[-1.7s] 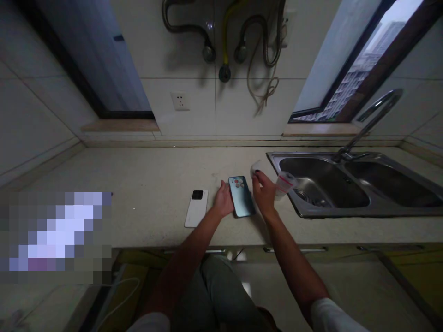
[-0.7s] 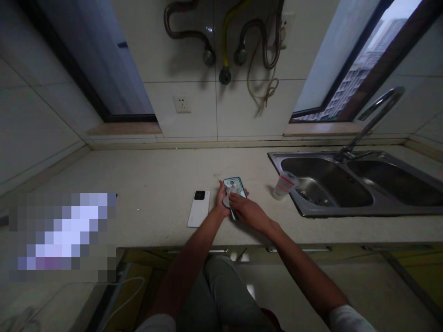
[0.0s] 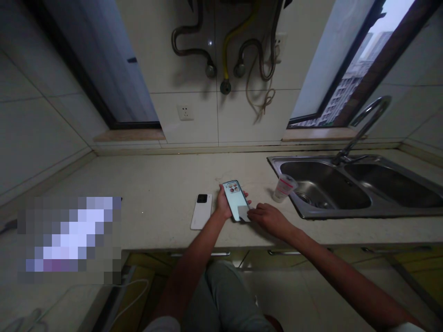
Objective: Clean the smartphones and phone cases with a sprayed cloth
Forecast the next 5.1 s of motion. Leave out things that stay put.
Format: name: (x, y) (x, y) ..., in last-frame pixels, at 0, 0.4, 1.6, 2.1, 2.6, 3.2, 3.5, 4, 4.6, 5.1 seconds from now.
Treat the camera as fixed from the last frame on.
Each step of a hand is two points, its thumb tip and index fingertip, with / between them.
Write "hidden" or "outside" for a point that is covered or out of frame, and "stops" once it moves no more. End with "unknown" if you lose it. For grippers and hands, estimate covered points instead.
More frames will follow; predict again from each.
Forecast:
teal cartoon phone case: (236, 200) (241, 206) (237, 202) (236, 202) (240, 205) (234, 200) (233, 201) (235, 199) (236, 204) (239, 209)
small grey cleaning cloth: (244, 213) (240, 196) (230, 217) (238, 204) (238, 188) (232, 211) (238, 207) (243, 187) (254, 176) (232, 188)
left hand: (221, 185)/(238, 187) (230, 185)/(246, 187) (224, 185)/(240, 189) (226, 184)/(242, 188) (231, 185)/(246, 192) (222, 183)/(238, 186) (222, 184)/(238, 187) (236, 190)/(242, 195) (231, 191)/(239, 187) (226, 186)/(242, 186)
right hand: (253, 219)/(249, 220) (247, 200)/(243, 199) (236, 224)/(232, 225) (247, 210)/(244, 210) (240, 186)/(239, 186) (233, 218)/(231, 221) (244, 213)/(245, 215) (243, 186)/(240, 187) (261, 173)/(261, 175) (233, 198)/(226, 192)

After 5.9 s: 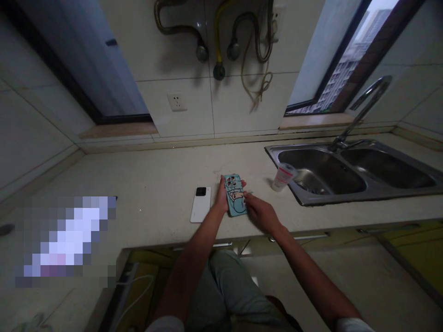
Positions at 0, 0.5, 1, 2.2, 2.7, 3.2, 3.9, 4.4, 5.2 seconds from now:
small grey cleaning cloth: (246, 197) (239, 172) (235, 182) (238, 211) (233, 214) (245, 197) (223, 181) (230, 217) (226, 196)
right hand: (248, 206)/(241, 202) (240, 171)/(237, 171) (231, 197)/(228, 198) (238, 220)/(240, 217) (237, 217)/(234, 218) (246, 199)/(246, 200) (227, 188)/(223, 189) (236, 225)/(228, 223) (227, 201)/(223, 201)

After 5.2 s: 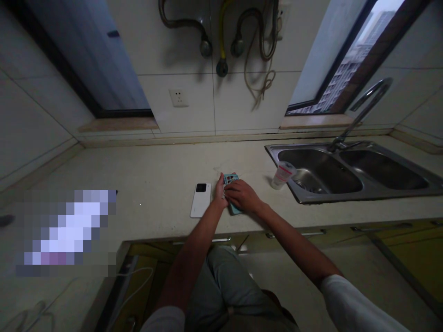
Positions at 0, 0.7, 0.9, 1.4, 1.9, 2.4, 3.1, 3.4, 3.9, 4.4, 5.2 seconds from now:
teal cartoon phone case: (234, 193) (234, 193) (234, 193) (235, 192) (229, 190) (231, 190) (243, 195) (247, 198) stops
white smartphone: (201, 200) (201, 200) (201, 200) (201, 200) (201, 200) (201, 200) (201, 200) (201, 200) (205, 200) (206, 193) (227, 183)
small grey cleaning cloth: (226, 192) (235, 178) (236, 182) (238, 184) (223, 211) (222, 214) (246, 200) (253, 203) (262, 200) (265, 199) (250, 177)
left hand: (223, 173)/(234, 175) (223, 173)/(234, 173) (221, 173)/(233, 172) (223, 173)/(237, 177) (223, 173)/(233, 176) (225, 173)/(234, 174) (239, 181)/(237, 178) (229, 185)/(226, 178) (213, 201)/(200, 191) (205, 189)/(209, 191) (221, 171)/(233, 175)
right hand: (227, 197)/(223, 197) (238, 182)/(234, 180) (241, 189)/(237, 188) (244, 188)/(241, 187) (231, 216)/(225, 212) (231, 217)/(223, 213) (252, 202)/(250, 202) (259, 204)/(256, 203) (267, 201)/(266, 203) (272, 199)/(268, 198) (255, 170)/(251, 174)

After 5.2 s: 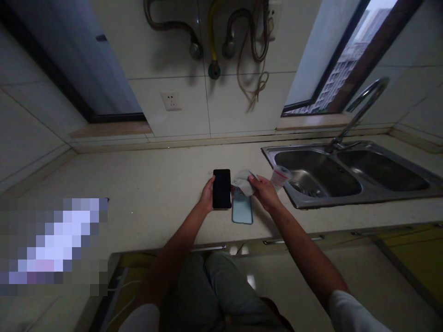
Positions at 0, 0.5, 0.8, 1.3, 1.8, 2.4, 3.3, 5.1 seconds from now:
white smartphone: (221, 189) (220, 187) (220, 187) (221, 186) (217, 184) (222, 190) (224, 189) (211, 184)
small grey cleaning cloth: (244, 183) (220, 183) (214, 183) (211, 183) (218, 198) (210, 176) (223, 176) (216, 190)
left hand: (215, 176)/(228, 180) (208, 175)/(226, 178) (207, 176)/(226, 178) (204, 177)/(224, 177) (207, 177)/(219, 173) (207, 177)/(222, 173) (208, 177)/(227, 176) (206, 176)/(212, 177)
right hand: (249, 176)/(246, 180) (223, 173)/(223, 168) (217, 189)/(213, 182) (211, 201)/(209, 183) (220, 223)/(214, 200) (207, 191)/(210, 173) (222, 187)/(222, 169) (219, 202)/(217, 188)

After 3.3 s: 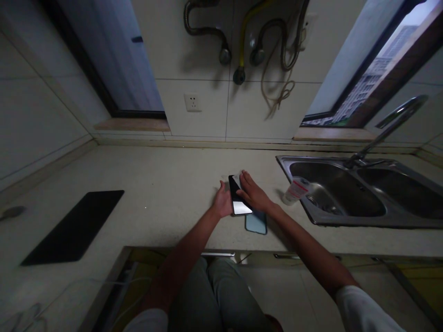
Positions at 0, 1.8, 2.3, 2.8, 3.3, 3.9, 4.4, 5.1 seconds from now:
white smartphone: (240, 195) (226, 188) (225, 190) (232, 194) (235, 199) (231, 193) (235, 197) (234, 195)
small grey cleaning cloth: (239, 181) (231, 195) (229, 199) (237, 195) (236, 179) (225, 196) (242, 186) (228, 194)
left hand: (223, 181)/(243, 181) (220, 179)/(226, 180) (218, 178)/(236, 179) (231, 184)/(242, 186) (231, 186)/(247, 195) (217, 180)/(240, 180) (223, 181)/(245, 184) (220, 182)/(243, 185)
right hand: (237, 192)/(238, 174) (234, 207)/(232, 192) (233, 211)/(222, 202) (245, 205)/(237, 190) (238, 177)/(232, 172) (225, 214)/(218, 199) (234, 201)/(238, 181) (225, 219)/(225, 196)

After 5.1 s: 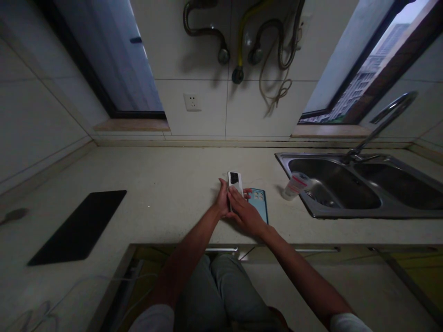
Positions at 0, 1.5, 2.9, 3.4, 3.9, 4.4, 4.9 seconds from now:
small grey cleaning cloth: (229, 190) (255, 201) (258, 203) (258, 202) (258, 203) (259, 199) (248, 182)
left hand: (221, 179)/(244, 181) (241, 190)/(240, 185) (228, 179)/(229, 180) (229, 179)/(226, 177) (226, 179)/(226, 179) (228, 177)/(239, 179) (227, 180)/(241, 181)
right hand: (227, 214)/(227, 192) (260, 202)/(257, 193) (264, 205)/(263, 197) (263, 204)/(262, 197) (263, 204)/(261, 197) (265, 199)/(264, 193) (252, 182)/(251, 177)

